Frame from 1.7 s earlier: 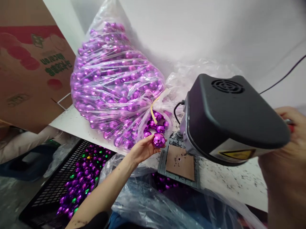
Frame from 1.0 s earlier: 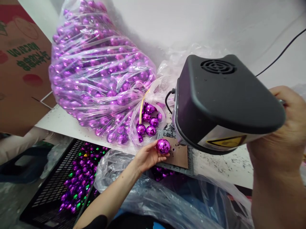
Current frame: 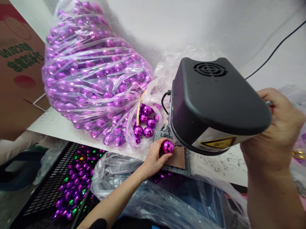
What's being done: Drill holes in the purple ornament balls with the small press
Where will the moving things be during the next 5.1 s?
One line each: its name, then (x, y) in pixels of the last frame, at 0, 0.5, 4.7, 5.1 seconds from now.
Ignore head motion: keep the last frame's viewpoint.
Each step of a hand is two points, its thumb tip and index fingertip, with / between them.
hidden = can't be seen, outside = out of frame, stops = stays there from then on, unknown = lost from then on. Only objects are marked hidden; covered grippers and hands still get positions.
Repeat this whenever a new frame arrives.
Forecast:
left hand: (171, 153)/(169, 141) (179, 155)/(177, 143) (152, 135)/(150, 126) (146, 136)/(149, 131)

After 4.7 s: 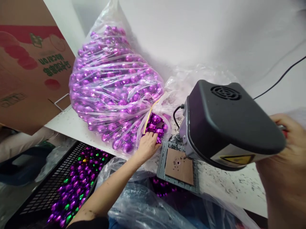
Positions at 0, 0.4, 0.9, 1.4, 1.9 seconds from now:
purple ornament ball: hidden (158, 147) (165, 158) (168, 160) (174, 158)
left hand: (160, 144)/(158, 135) (156, 145)/(159, 140) (161, 151)/(168, 153) (165, 152)/(170, 154) (178, 163)/(176, 150)

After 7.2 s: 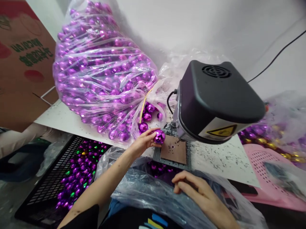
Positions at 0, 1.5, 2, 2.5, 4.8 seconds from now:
purple ornament ball: (159, 137) (176, 147) (176, 146) (177, 146) hidden
press lever with red handle: (266, 108) (272, 112) (255, 148) (239, 182) hidden
left hand: (158, 133)/(161, 129) (181, 150)/(179, 142) (182, 152)/(179, 142) (182, 152)/(179, 142) (151, 125)/(158, 127)
right hand: (178, 181)/(173, 186) (249, 100)/(242, 112) unknown

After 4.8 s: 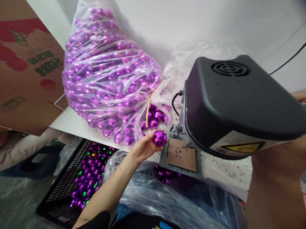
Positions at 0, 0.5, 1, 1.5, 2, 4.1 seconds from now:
purple ornament ball: (160, 139) (166, 149) (169, 147) (177, 147) (181, 151) (182, 150)
left hand: (155, 129)/(162, 130) (165, 141)/(169, 141) (166, 138)/(172, 139) (182, 153)/(178, 141) (187, 155)/(186, 145) (192, 155)/(189, 146)

